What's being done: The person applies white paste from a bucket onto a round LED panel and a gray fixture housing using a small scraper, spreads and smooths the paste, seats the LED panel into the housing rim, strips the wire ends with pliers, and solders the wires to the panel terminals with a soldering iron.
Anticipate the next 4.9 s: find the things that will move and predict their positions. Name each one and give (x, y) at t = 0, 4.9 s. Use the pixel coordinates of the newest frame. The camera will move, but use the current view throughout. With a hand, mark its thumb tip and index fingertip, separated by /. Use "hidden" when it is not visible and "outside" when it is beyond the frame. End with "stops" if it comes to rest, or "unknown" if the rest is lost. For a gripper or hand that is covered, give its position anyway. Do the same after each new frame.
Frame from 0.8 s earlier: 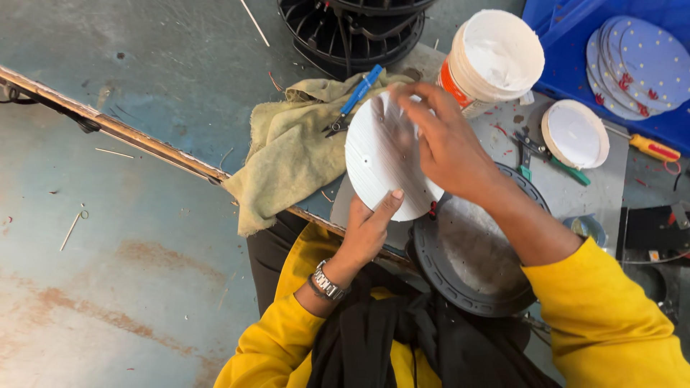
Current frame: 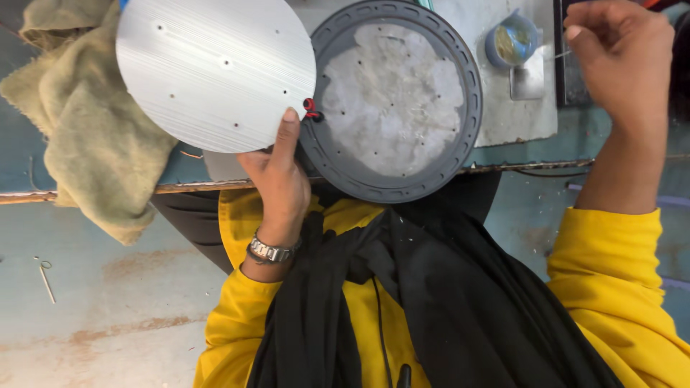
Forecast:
round silver LED panel: (216, 63) outside
small flat metal scraper: (527, 78) outside
left hand: (293, 116)/(274, 98) (275, 53)/(296, 58)
right hand: (583, 39)/(578, 30) outside

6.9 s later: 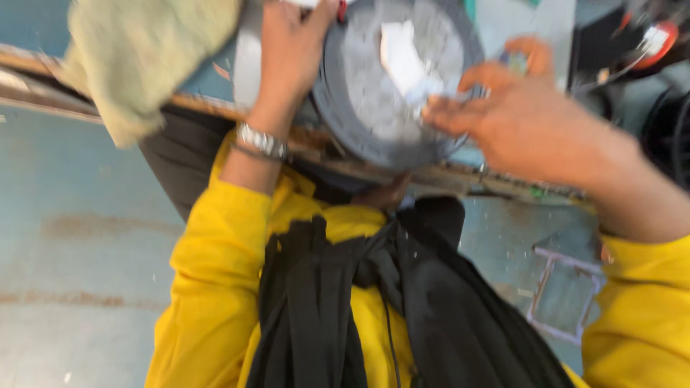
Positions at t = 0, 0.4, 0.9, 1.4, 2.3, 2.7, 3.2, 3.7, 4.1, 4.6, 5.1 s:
small flat metal scraper: (451, 113) (452, 113) (414, 16) (425, 94) (390, 17) (362, 58) (388, 106) (432, 122) (416, 43) (436, 106) (400, 27)
right hand: (465, 131)/(429, 114) (467, 119)/(448, 103) (428, 24)/(404, 7) (433, 97)/(405, 80) (387, 25)/(379, 11) (374, 74)/(353, 46) (429, 120)/(375, 106) (491, 130)/(428, 128) (455, 61)/(406, 44) (482, 104)/(423, 102) (446, 20)/(400, 39)

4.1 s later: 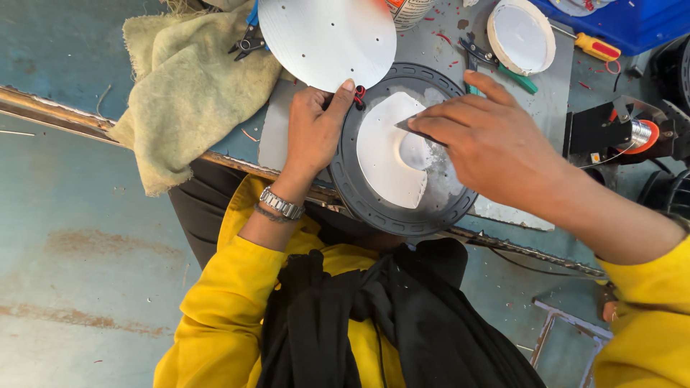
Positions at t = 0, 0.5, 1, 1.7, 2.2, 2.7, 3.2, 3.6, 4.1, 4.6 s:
round silver LED panel: (327, 30) (327, 29) (329, 23) (326, 23) (322, 26) (317, 28) (316, 35) (315, 38) (319, 37) (323, 26)
small flat metal scraper: (420, 129) (436, 184) (408, 110) (438, 108) (453, 130) (455, 169) (417, 204) (437, 152) (428, 178) (431, 117)
left hand: (351, 81)/(352, 100) (352, 81)/(348, 108) (354, 82)/(347, 111) (352, 80)/(353, 98) (350, 82)/(349, 106) (348, 82)/(344, 105) (347, 83)/(340, 112) (345, 85)/(338, 117) (348, 83)/(343, 110) (350, 83)/(349, 98)
right hand: (455, 147)/(411, 130) (478, 187)/(424, 180) (449, 108)/(407, 122) (483, 110)/(434, 119) (488, 138)/(449, 135) (470, 185)/(444, 159) (420, 222)/(415, 185) (435, 170)/(425, 150) (452, 197)/(420, 168) (444, 129)/(429, 112)

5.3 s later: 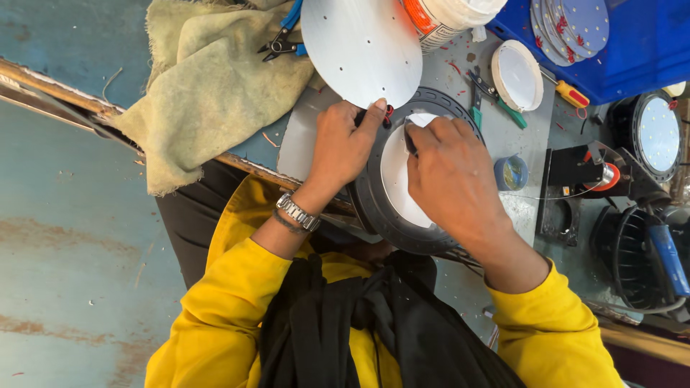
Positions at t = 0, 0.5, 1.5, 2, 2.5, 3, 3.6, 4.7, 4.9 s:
round silver LED panel: (361, 43) (362, 47) (363, 64) (357, 63) (360, 45) stops
small flat metal scraper: (410, 140) (412, 199) (420, 217) (460, 220) (422, 146) (455, 222) (428, 140) (453, 143) (463, 154)
left hand: (382, 101)/(377, 116) (383, 101)/(378, 114) (380, 101)/(371, 119) (373, 103)/(359, 132) (374, 103)/(368, 121) (373, 105)/(358, 135) stops
right hand: (417, 154)/(411, 131) (438, 228)/(403, 189) (455, 235)/(416, 220) (488, 232)/(464, 229) (454, 163)/(425, 148) (489, 239)/(451, 220) (458, 152)/(428, 146) (475, 155)/(450, 141) (490, 165)/(459, 150)

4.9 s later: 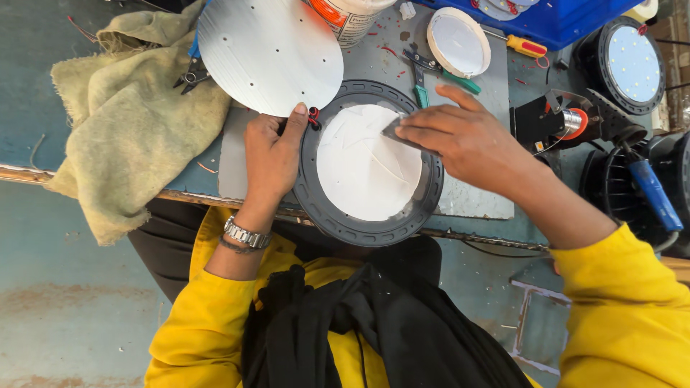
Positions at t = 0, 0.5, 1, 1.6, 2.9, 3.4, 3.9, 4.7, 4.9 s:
round silver LED panel: (271, 51) (268, 63) (273, 72) (272, 64) (281, 86) (273, 51) stops
small flat metal scraper: (405, 134) (425, 193) (407, 159) (420, 220) (434, 123) (358, 123) (385, 222) (409, 215) (420, 182)
left hand: (302, 105)/(302, 135) (303, 104)/(298, 137) (305, 104)/(304, 132) (307, 104)/(305, 133) (305, 109)/(302, 132) (310, 104)/(309, 123) (307, 104)/(308, 124) (306, 106)/(308, 127) (294, 93)/(304, 90)
right hand: (435, 139)/(398, 131) (435, 207)/(416, 184) (418, 171)/(399, 153) (434, 227)/(407, 207) (435, 135)/(427, 118) (373, 135)/(350, 114) (415, 227)/(373, 214) (430, 220)/(398, 210) (439, 186)/(409, 178)

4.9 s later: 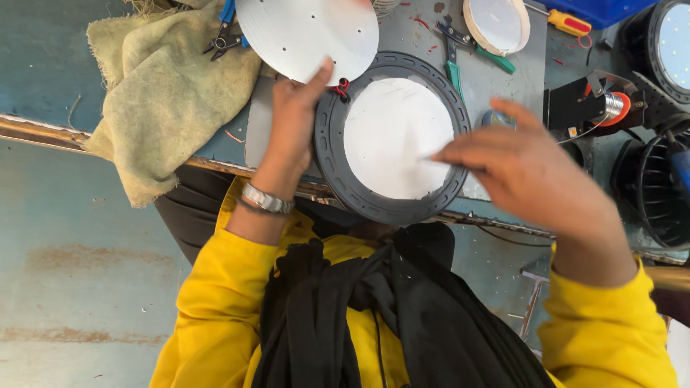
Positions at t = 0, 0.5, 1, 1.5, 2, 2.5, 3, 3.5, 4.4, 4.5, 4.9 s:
round silver LED panel: (307, 20) (302, 16) (312, 6) (287, 6) (263, 27) (261, 30) (266, 35) (283, 49) (286, 43) (283, 43) (275, 48)
small flat metal scraper: (448, 161) (406, 152) (430, 112) (444, 145) (414, 112) (421, 177) (487, 97) outside (319, 23) (308, 45) (319, 143)
left hand: (323, 62)/(332, 60) (272, 11)/(286, 2) outside (211, 12)/outside (195, 43)/(230, 13) (184, 50)/(221, 17) (183, 44)/(231, 14) (233, 68)/(241, 20) (235, 63)/outside (233, 65)/outside (223, 60)/outside
right hand: (468, 166)/(437, 156) (437, 156)/(394, 145) (454, 120)/(417, 108) (469, 155)/(433, 137) (432, 130)/(404, 112) (439, 186)/(407, 165) (477, 107)/(462, 84) outside (326, 47)/(298, 2) (319, 68)/(291, 28) (335, 159)/(303, 126)

